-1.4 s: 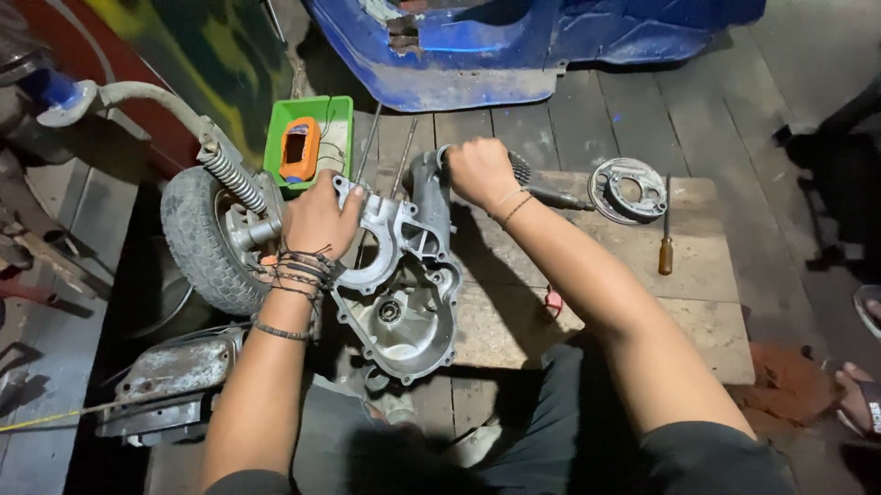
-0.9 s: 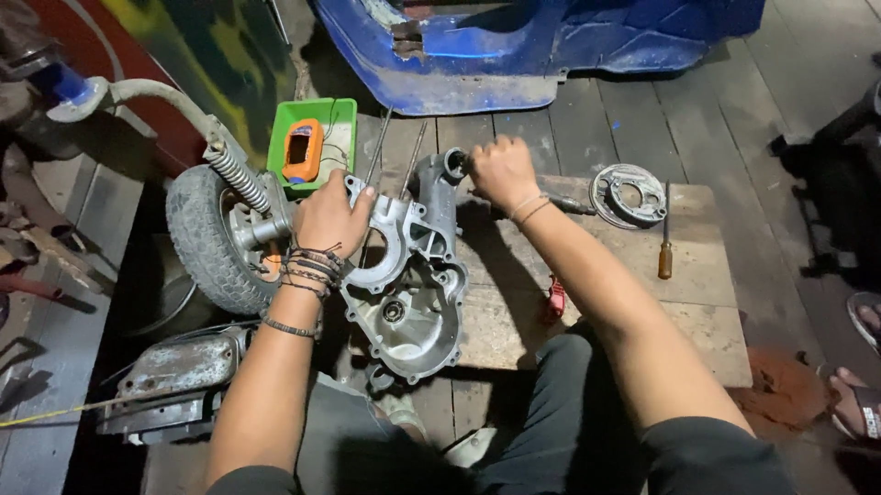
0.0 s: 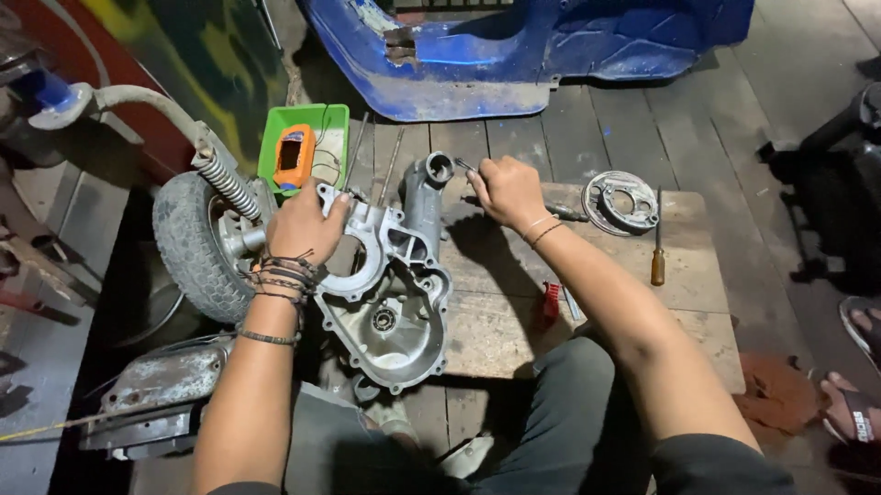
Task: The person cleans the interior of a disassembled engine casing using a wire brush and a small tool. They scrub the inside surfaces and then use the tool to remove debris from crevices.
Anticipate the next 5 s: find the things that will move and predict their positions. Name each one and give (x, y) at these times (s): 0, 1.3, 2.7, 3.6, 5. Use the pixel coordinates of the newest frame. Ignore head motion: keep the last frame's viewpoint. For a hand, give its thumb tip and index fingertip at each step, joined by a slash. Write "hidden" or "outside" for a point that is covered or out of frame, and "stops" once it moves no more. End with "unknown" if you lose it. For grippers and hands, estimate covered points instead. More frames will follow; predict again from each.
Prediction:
small thin metal scraping tool: (467, 168) (467, 171) (448, 159) (461, 125) hidden
right hand: (473, 177)/(489, 183) (471, 180)/(485, 183) (449, 165)/(463, 168) (468, 134)/(480, 136) (438, 155)/(456, 168)

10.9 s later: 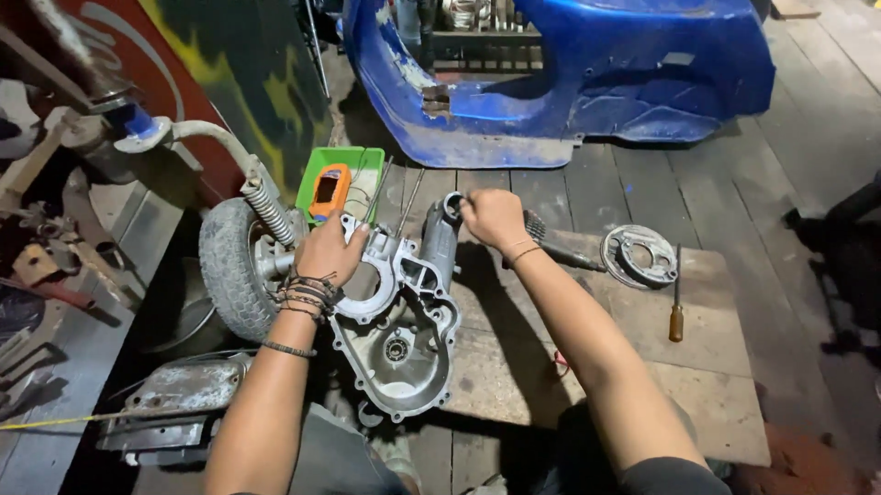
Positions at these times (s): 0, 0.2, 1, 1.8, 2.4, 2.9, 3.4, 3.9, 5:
right hand: (462, 203)/(476, 211) (456, 199)/(465, 212) (472, 193)/(477, 193) (480, 194)/(482, 191) (456, 208)/(465, 206) (457, 210)/(468, 213) (460, 197)/(467, 198) (463, 198)/(468, 203) (465, 187)/(472, 190)

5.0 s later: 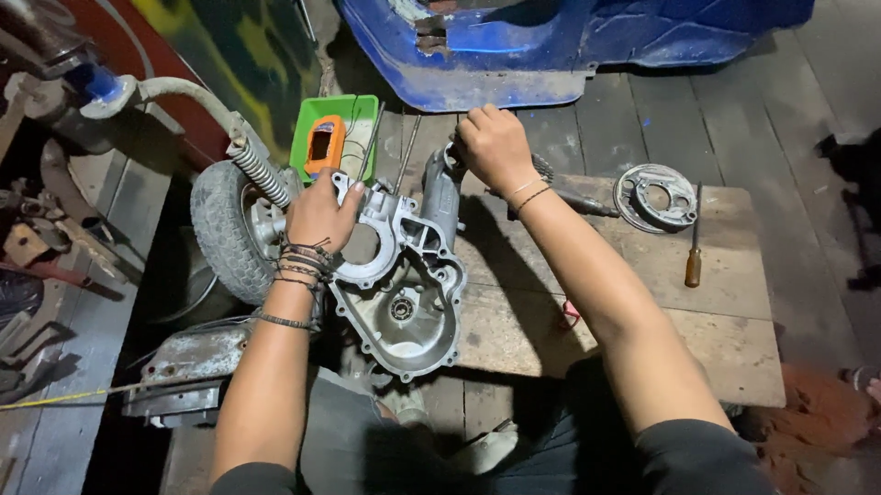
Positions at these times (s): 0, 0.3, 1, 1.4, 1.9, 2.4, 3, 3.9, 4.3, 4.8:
right hand: (461, 133)/(469, 136) (467, 141)/(469, 136) (467, 151)/(471, 147) (461, 153)/(469, 149) (467, 149)/(478, 141) (470, 135)/(481, 130) (465, 149)/(468, 146) (458, 138)/(470, 132) (464, 138)/(476, 135) (455, 157)/(463, 147)

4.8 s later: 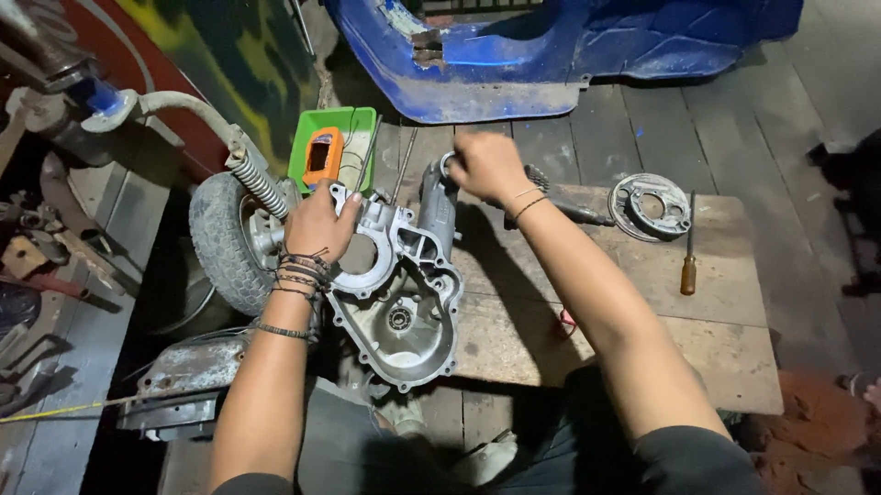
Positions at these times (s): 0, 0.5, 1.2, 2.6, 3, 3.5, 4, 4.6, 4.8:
small thin metal scraping tool: (458, 154) (453, 160) (466, 143) (451, 179) (452, 174) (447, 173) (450, 182) stops
right hand: (452, 168)/(460, 158) (456, 172)/(463, 162) (461, 154)/(462, 145) (454, 198)/(457, 201) (458, 195)/(459, 196) (448, 199)/(447, 199) (454, 200)/(457, 201) (443, 193)/(450, 193) (455, 202)/(459, 202)

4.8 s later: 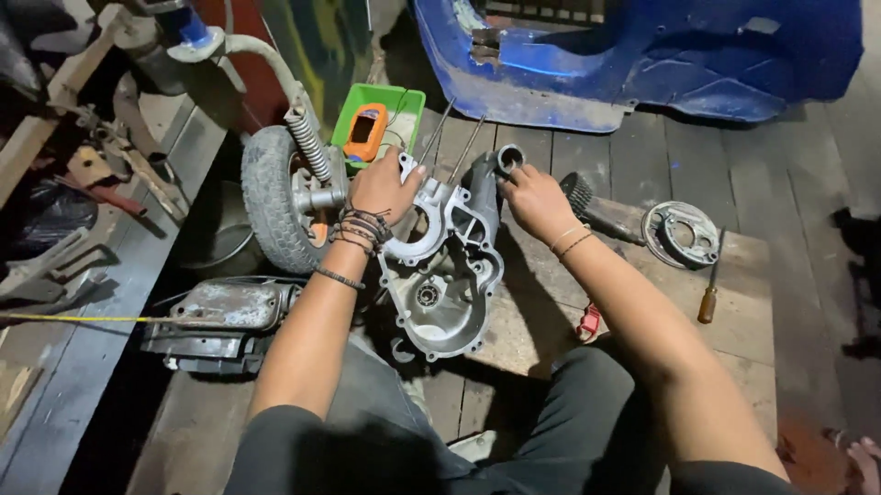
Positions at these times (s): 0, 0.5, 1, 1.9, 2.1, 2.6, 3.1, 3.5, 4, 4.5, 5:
small thin metal scraping tool: (504, 172) (517, 184) (515, 173) (514, 175) (501, 167) (506, 170) (516, 177) (506, 168) (502, 160) (502, 164) (505, 168)
right hand: (508, 192)/(511, 193) (520, 197)/(522, 199) (517, 190)/(519, 196) (520, 192)/(521, 194) (501, 183)/(503, 183) (508, 180)/(513, 184) (523, 205)/(524, 186) (507, 185)/(506, 187) (503, 178)/(500, 176) (502, 181)/(498, 184) (511, 181)/(509, 183)

